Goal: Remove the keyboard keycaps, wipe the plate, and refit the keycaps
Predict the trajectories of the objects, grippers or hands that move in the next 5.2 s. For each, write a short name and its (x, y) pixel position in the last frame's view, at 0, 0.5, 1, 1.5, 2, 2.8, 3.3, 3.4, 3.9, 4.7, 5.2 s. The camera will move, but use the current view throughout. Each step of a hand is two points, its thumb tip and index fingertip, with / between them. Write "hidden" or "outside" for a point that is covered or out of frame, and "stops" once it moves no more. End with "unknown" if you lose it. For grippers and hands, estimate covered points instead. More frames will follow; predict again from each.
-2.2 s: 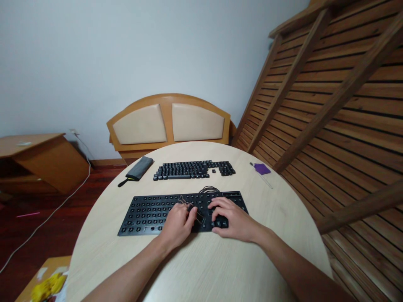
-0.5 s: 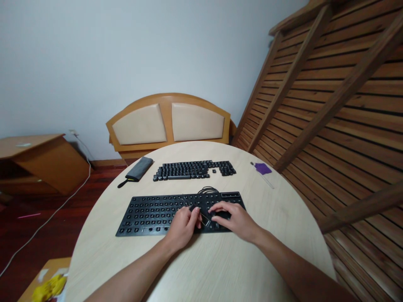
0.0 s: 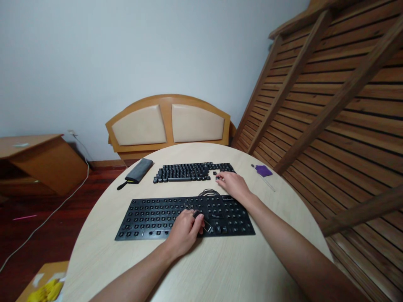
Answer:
black keycap: hidden hidden hidden hidden hidden hidden hidden hidden hidden (219, 196) (218, 177)
left hand: (202, 214)/(201, 233) (202, 215)/(201, 234) (203, 214)/(202, 233) (202, 213)/(201, 231) (198, 211)/(198, 230) (200, 220)/(201, 217) (207, 226)/(206, 226) (206, 225)/(206, 227) (203, 218)/(198, 236) (200, 213)/(196, 231) (200, 215)/(195, 233)
right hand: (218, 181)/(216, 178) (214, 179)/(213, 178) (213, 179)/(212, 177) (216, 197)/(216, 197) (214, 239)/(212, 227) (213, 238)/(213, 230) (213, 237)/(212, 231) (212, 236)/(212, 231) (212, 236)/(211, 232) (219, 198)/(218, 195) (220, 179)/(218, 177)

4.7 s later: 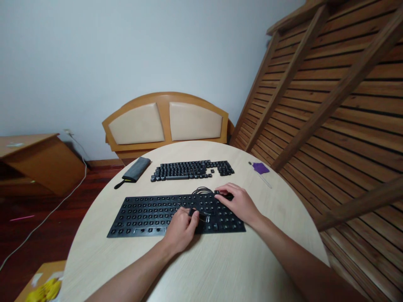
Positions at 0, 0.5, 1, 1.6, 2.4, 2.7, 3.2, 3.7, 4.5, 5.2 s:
wire keycap puller: (193, 212) (193, 213) (193, 214) (193, 214) (198, 217) (201, 219) (199, 218) (194, 216) (195, 215) (193, 212)
black keycap: (216, 193) (215, 174) stops
black keycap: hidden hidden hidden hidden hidden hidden hidden (219, 196) (217, 173) (217, 175)
left hand: (197, 211)/(193, 229) (197, 212)/(192, 230) (198, 212)/(192, 230) (198, 213)/(193, 230) (200, 215)/(198, 232) (205, 219)/(203, 232) (204, 216)/(202, 235) (199, 212)/(199, 227) stops
right hand: (216, 195)/(215, 193) (217, 176)/(216, 175) (216, 176)/(214, 174) (218, 177)/(216, 173) (215, 233)/(214, 226) (214, 232)/(214, 227) (214, 232)/(217, 228) (220, 199)/(218, 195) (217, 175)/(216, 173) (208, 189)/(207, 187)

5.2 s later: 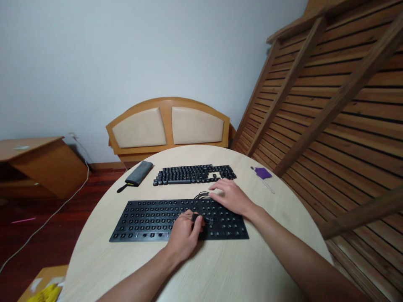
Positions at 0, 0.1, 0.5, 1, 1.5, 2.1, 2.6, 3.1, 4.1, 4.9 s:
black keyboard base: (179, 219) (179, 219) (179, 219) (179, 220) (184, 221) (188, 222) (194, 219) stops
wire keycap puller: (196, 217) (195, 215) (200, 213) (251, 176) stops
purple cloth: (263, 173) (263, 173) (263, 173) (263, 173) (263, 173) (263, 173) (269, 170) (220, 200) (206, 217) (207, 214)
left hand: (201, 215)/(202, 232) (199, 213)/(201, 231) (199, 213)/(201, 226) (203, 227)/(201, 210) (206, 238)/(207, 215) (203, 243)/(207, 219) (205, 234)/(209, 225) (201, 216)/(198, 199) (199, 209)/(197, 209) (195, 210)/(198, 214)
right hand: (210, 194)/(210, 191) (206, 213)/(204, 207) (207, 215)/(206, 211) (252, 184)/(254, 183) (254, 184)/(257, 184) (261, 178)/(263, 176) (268, 172)/(270, 166) (224, 190)/(222, 190) (212, 220)/(208, 190) (219, 209)/(211, 191)

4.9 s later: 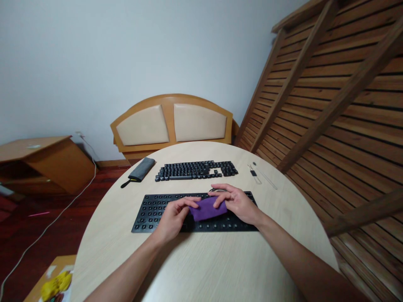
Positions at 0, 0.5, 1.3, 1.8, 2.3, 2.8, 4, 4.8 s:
purple cloth: (207, 209) (205, 208) (201, 213) (202, 212) (202, 210) (203, 209) (193, 200) (188, 200)
left hand: (195, 205)/(198, 209) (192, 202)/(188, 208) (189, 206)/(192, 203) (195, 210)/(201, 209) (204, 218)/(203, 209) (203, 219)/(209, 210) (191, 204)/(195, 201) (182, 204)/(188, 200)
right hand: (219, 204)/(211, 186) (215, 202)/(212, 202) (214, 203)/(208, 205) (221, 198)/(216, 193) stops

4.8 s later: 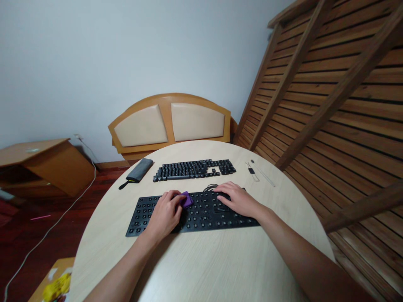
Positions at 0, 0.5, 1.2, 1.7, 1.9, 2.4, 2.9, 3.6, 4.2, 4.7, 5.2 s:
black keyboard base: (193, 212) (193, 212) (193, 212) (193, 212) (193, 212) (192, 214) (192, 213) (204, 213) (210, 210) stops
purple cloth: (186, 200) (186, 200) (182, 194) (183, 198) (186, 196) (223, 192) (216, 192) (166, 199) (145, 197) (152, 196) (154, 198)
left hand: (180, 204)/(186, 199) (187, 206)/(186, 206) (180, 199)/(181, 200) (181, 202)/(184, 201) (185, 200)/(187, 199) (223, 196)/(224, 195) (214, 196)/(214, 197) (164, 202)/(167, 202) (143, 201)/(146, 200) (151, 201)/(154, 198) (153, 201)/(159, 199)
right hand: (218, 197)/(213, 192) (218, 197)/(212, 192) (219, 197)/(212, 192) (220, 196)/(213, 193) (228, 187)/(220, 185) (230, 187)/(222, 185) (229, 188)/(221, 186) (238, 187)/(232, 190) (245, 184)/(240, 187) (231, 196)/(227, 189) (230, 197)/(227, 189)

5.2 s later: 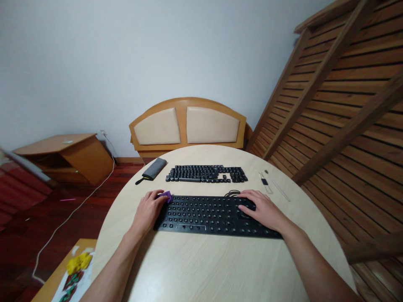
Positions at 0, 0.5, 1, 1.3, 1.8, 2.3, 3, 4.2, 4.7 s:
purple cloth: (166, 196) (160, 202) (160, 210) (156, 219) (163, 222) (149, 220) (153, 208) (156, 204) (157, 198)
left hand: (165, 199)/(170, 198) (159, 202)/(160, 202) (157, 213)/(160, 215) (153, 223)/(157, 225) (161, 229)/(167, 226) (148, 228)/(153, 223) (152, 214)/(158, 211) (155, 211)/(162, 209) (155, 205)/(162, 203)

